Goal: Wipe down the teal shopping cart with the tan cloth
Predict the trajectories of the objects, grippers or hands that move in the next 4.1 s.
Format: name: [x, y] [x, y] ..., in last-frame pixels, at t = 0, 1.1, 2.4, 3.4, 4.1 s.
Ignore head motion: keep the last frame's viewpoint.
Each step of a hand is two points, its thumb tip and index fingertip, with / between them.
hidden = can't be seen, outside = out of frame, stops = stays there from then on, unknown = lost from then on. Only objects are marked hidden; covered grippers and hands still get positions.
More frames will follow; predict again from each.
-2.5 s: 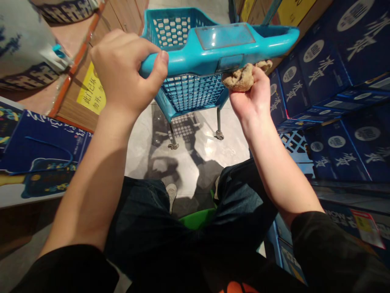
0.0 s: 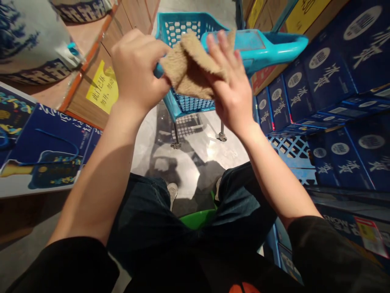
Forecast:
tan cloth: [192, 67] [213, 52] [262, 27] [234, 32] [262, 23]
left hand: [178, 61]/[174, 67] [180, 59]/[176, 68] [188, 60]/[186, 75] [182, 61]/[181, 71] [186, 62]/[182, 72]
right hand: [211, 84]/[193, 61] [228, 81]/[212, 53] [268, 56]/[255, 55] [247, 57]/[231, 57] [266, 49]/[252, 50]

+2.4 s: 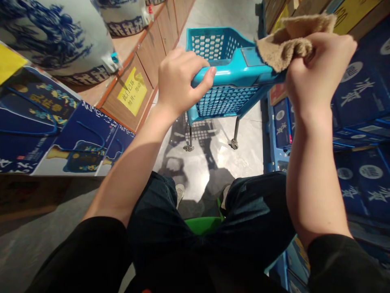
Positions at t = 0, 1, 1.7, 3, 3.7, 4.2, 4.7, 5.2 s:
tan cloth: [289, 42] [261, 47] [291, 39] [248, 68] [290, 53] [294, 51] [246, 62] [294, 41]
right hand: [294, 69]/[280, 67] [272, 69]/[256, 69] [292, 62]/[277, 63] [254, 94]/[244, 72] [283, 85]/[272, 65] [289, 77]/[278, 66] [256, 88]/[243, 66] [304, 52]/[292, 58]

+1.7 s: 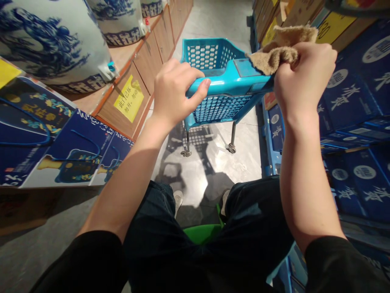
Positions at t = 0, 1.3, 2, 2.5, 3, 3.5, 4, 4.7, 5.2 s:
tan cloth: [280, 50] [242, 78] [280, 63] [284, 61] [240, 72] [283, 52] [275, 53] [263, 53] [230, 63]
left hand: [209, 82]/[203, 89] [207, 82]/[204, 88] [206, 83]/[201, 89] [205, 82]/[201, 87] [208, 82]/[205, 86] [209, 83]/[205, 87] [205, 84]/[202, 87] [209, 84]/[207, 88] [214, 86]/[211, 91]
right hand: [283, 72]/[269, 72] [249, 101]/[238, 81] [276, 92]/[264, 74] [281, 84]/[270, 74] [251, 96]/[237, 76] [293, 62]/[283, 67] unknown

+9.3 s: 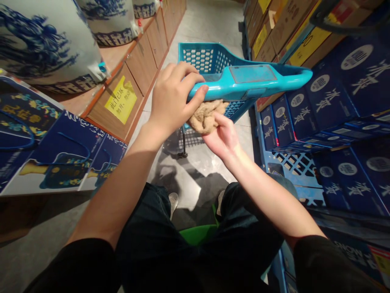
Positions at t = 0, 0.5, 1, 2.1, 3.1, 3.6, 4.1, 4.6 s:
teal shopping cart: [216, 90] [220, 89] [220, 88] [222, 89] [222, 92] [228, 85] [219, 90] [213, 98]
tan cloth: [206, 116] [197, 122] [197, 120] [215, 129] [271, 97] [234, 111] [287, 98] [323, 77]
left hand: [208, 87]/[215, 84] [214, 89]/[217, 86] [212, 92]/[224, 82] [223, 107]/[227, 94] [197, 108]/[200, 88] [230, 105]/[230, 96] [188, 95]/[187, 79] [189, 104]/[186, 102]
right hand: [206, 108]/[212, 101] [191, 116]/[198, 108] [191, 112]/[197, 105] [216, 121]/[222, 115] [255, 114]/[253, 121] [229, 122]/[221, 109] [283, 91]/[282, 101] [326, 85]/[322, 84]

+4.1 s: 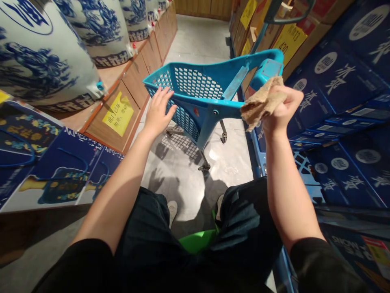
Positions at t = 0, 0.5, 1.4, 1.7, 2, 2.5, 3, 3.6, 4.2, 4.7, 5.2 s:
teal shopping cart: [204, 99] [200, 107] [193, 110] [192, 110] stops
tan cloth: [263, 103] [292, 83] [234, 112] [239, 107] [265, 97] [261, 100] [233, 116] [220, 137] [222, 127] [226, 120] [225, 125]
left hand: [178, 106]/[176, 92] [180, 114]/[178, 112] [188, 124]/[179, 128] [187, 124]/[178, 126] [186, 124]/[177, 127] [186, 123]/[177, 127] [186, 123]/[177, 127] [183, 123]/[173, 127] stops
right hand: [259, 97]/[260, 105] [296, 89]/[292, 88] [239, 112]/[235, 111] [243, 114]/[234, 106] [265, 108]/[262, 89] [258, 114]/[255, 98] [233, 124]/[225, 117] [223, 137]/[215, 136] [222, 132]/[212, 130] [228, 124]/[220, 121] [234, 124]/[224, 112]

